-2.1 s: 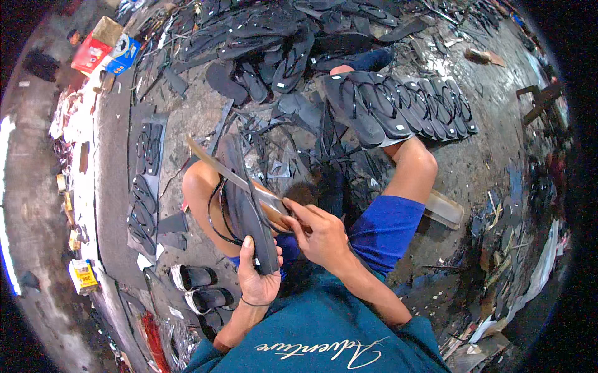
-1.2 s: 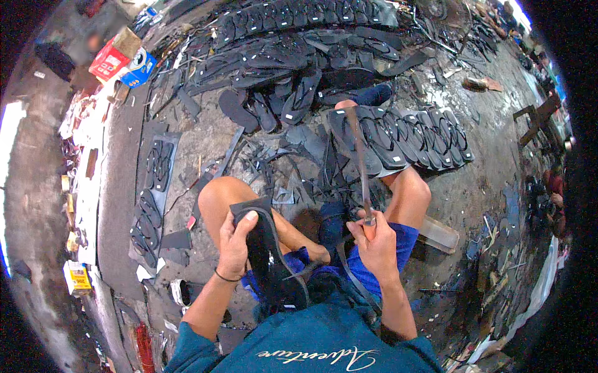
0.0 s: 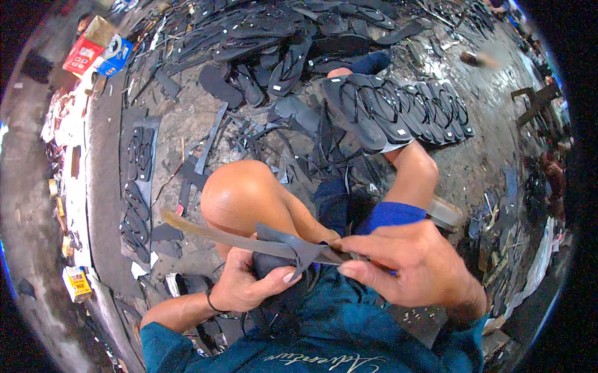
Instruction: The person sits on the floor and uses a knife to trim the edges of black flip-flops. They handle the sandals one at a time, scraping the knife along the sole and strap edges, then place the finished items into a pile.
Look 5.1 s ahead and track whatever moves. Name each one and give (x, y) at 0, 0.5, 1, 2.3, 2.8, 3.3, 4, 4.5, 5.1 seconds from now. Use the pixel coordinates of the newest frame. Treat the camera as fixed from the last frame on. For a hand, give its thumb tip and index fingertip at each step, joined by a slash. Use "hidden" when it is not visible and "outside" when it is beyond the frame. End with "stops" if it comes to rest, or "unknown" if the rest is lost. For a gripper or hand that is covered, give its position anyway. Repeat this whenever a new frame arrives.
long curved knife: (266, 247) (308, 163) (321, 214) (280, 240) (403, 191) (396, 92) (363, 148) (337, 129) hidden
black flip-flop: (278, 278) (240, 196) (243, 181) (257, 228) (266, 28) (283, 48) stops
black flip-flop: (353, 114) (353, 114) (353, 114) (353, 114) (353, 114) (323, 116) (318, 108) (325, 131) (334, 135)
sheet of joined black flip-flops: (409, 111) (409, 111) (409, 111) (409, 111) (409, 111) (395, 112) (395, 113) (398, 117) (400, 115)
left hand: (295, 273)/(296, 247) (279, 278)/(284, 250) (294, 207)/(275, 177) (264, 241)/(283, 240) (366, 117)/(369, 121) (336, 130)/(335, 131) (330, 103)/(333, 111) (334, 127)/(335, 131) (334, 134)/(345, 141)
right hand: (351, 272)/(348, 247) (349, 226)/(335, 176) (351, 262)/(363, 241) (324, 274)/(324, 259) (387, 233)/(392, 217) (374, 134)/(392, 135) (362, 205)/(366, 202) (347, 182)/(351, 179) (340, 154)/(335, 144)

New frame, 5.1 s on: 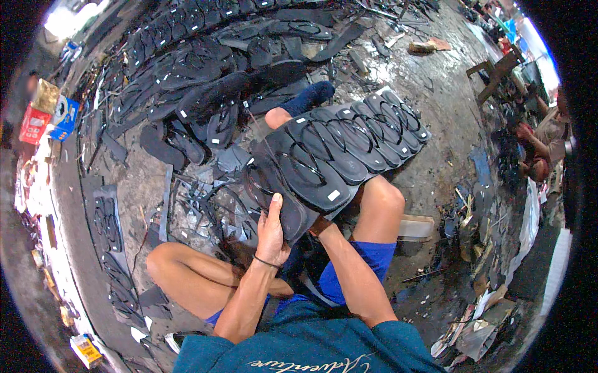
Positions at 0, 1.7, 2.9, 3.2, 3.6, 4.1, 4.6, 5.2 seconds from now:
long curved knife: hidden (201, 243) (254, 269) (281, 335) (263, 356) (317, 352) (236, 273) (293, 308)
black flip-flop: (275, 196) (248, 320) (192, 329) (233, 360) (258, 369) outside (228, 295) (234, 304)
left hand: (275, 195)/(289, 197) (217, 307)/(219, 283) (175, 323)/(164, 284) (230, 358)/(222, 327) outside/(273, 348) outside/(259, 355) (202, 298)/(223, 285) (227, 307)/(248, 291)
right hand: (289, 202)/(283, 190) (259, 304)/(259, 282) (311, 312)/(309, 295) (333, 342)/(330, 330) (340, 362)/(333, 347) (308, 364)/(290, 344) (302, 318)/(309, 301) (339, 335)/(342, 322)

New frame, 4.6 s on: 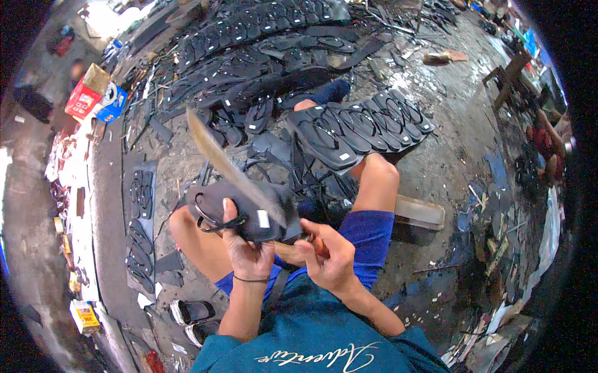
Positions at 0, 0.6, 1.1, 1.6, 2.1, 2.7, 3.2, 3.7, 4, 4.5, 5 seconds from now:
long curved knife: (252, 189) (297, 253) (305, 252) (254, 253) (255, 259) (246, 248) (227, 201) (276, 247) (280, 227) (273, 268) (315, 190)
black flip-flop: (241, 211) (244, 236) (251, 261) (234, 276) (242, 285) (259, 281) (222, 240) (239, 226) (242, 237) (237, 237) (226, 142)
left hand: (220, 209)/(240, 199) (238, 235)/(260, 227) (269, 285)/(272, 266) (194, 230)/(209, 222) (223, 255)/(233, 244) (262, 271)/(266, 253) (240, 271)/(263, 257) (240, 233)/(255, 223) (249, 246)/(265, 247) (241, 252)/(257, 251) (226, 161)/(242, 155)
right hand: (301, 247)/(309, 229) (337, 288)/(341, 273) (296, 257)/(299, 245) (304, 277)/(303, 262) (312, 282)/(315, 262) (292, 261)/(293, 248) (285, 246)/(276, 214) (319, 284)/(325, 269) (313, 274)/(317, 262) (313, 295)/(315, 281) (325, 237)/(327, 223)

